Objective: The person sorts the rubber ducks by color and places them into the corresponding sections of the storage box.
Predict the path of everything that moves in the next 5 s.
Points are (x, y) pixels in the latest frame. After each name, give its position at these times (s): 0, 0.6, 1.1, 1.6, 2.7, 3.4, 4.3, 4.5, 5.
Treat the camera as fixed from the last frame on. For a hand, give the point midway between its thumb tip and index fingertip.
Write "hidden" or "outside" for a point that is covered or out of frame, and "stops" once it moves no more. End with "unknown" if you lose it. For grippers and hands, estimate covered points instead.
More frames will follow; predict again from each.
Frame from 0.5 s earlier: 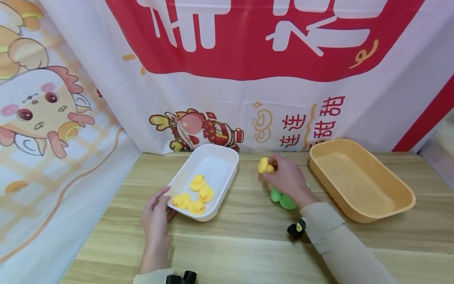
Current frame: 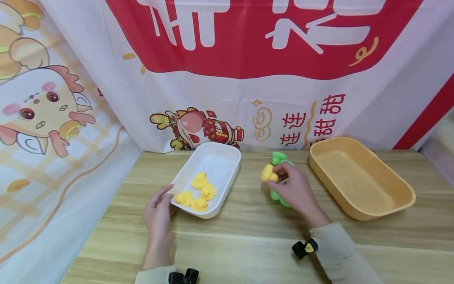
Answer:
yellow rubber duck: (269, 174) (265, 177) (262, 179) (256, 181) (250, 186) (227, 170) (216, 179) stops
right hand: (267, 176) (263, 179) (260, 182) (255, 182) (248, 184) (225, 170) (213, 179) (213, 178) (212, 174)

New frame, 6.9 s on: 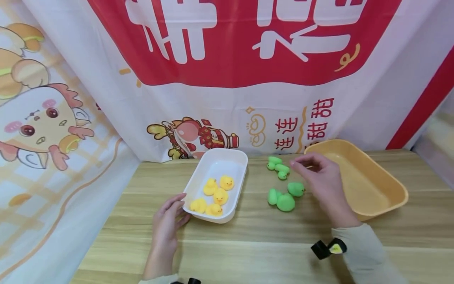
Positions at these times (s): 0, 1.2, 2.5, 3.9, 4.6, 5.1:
green rubber duck: (274, 196) (274, 196) (271, 197) (322, 185) (359, 190) (363, 200)
orange plastic tray: (358, 178) (349, 180) (344, 180) (340, 182) stops
white plastic tray: (216, 185) (206, 186) stops
left hand: (181, 196) (177, 183) (267, 200) (325, 183) (356, 192) (359, 200)
right hand: (290, 160) (393, 177) (384, 178) (379, 176) stops

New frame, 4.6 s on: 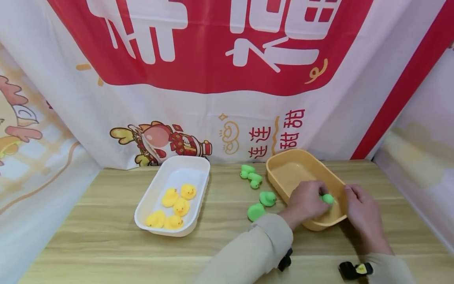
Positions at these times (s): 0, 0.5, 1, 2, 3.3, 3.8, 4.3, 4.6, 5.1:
green rubber duck: (327, 199) (331, 209) stops
left hand: (324, 201) (327, 209) (326, 212) (325, 214) (336, 199) (294, 166) (258, 198) (264, 200) (266, 198)

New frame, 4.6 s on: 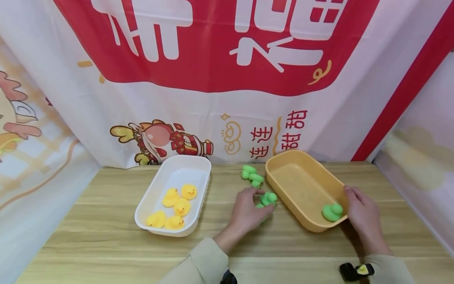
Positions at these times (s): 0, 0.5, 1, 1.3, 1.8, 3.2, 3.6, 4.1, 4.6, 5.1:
green rubber duck: (269, 199) (268, 198) (268, 197) (266, 193) (272, 183) (271, 197) (272, 188) (301, 184) (319, 206) (322, 212)
left hand: (266, 200) (268, 199) (268, 199) (267, 193) (273, 184) (271, 197) (273, 187) (300, 184) (316, 206) (313, 213)

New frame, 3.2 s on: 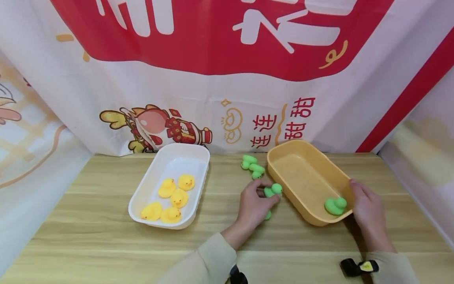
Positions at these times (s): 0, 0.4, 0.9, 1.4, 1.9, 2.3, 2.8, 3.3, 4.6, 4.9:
green rubber duck: (272, 190) (274, 181) (305, 178) (323, 201) (325, 207) (321, 209) stops
green rubber duck: (267, 215) (267, 215) (267, 215) (267, 215) (267, 215) (267, 215) (267, 215) (264, 215) (257, 203) (257, 204)
left hand: (273, 191) (275, 180) (305, 179) (320, 202) (316, 208) (322, 194) (271, 199) (261, 217) (259, 205) (258, 205)

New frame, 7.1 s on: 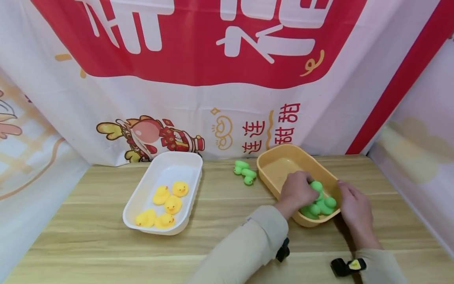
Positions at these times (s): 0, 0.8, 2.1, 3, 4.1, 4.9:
left hand: (312, 191) (309, 190) (308, 187) (312, 178) (313, 173) (244, 173)

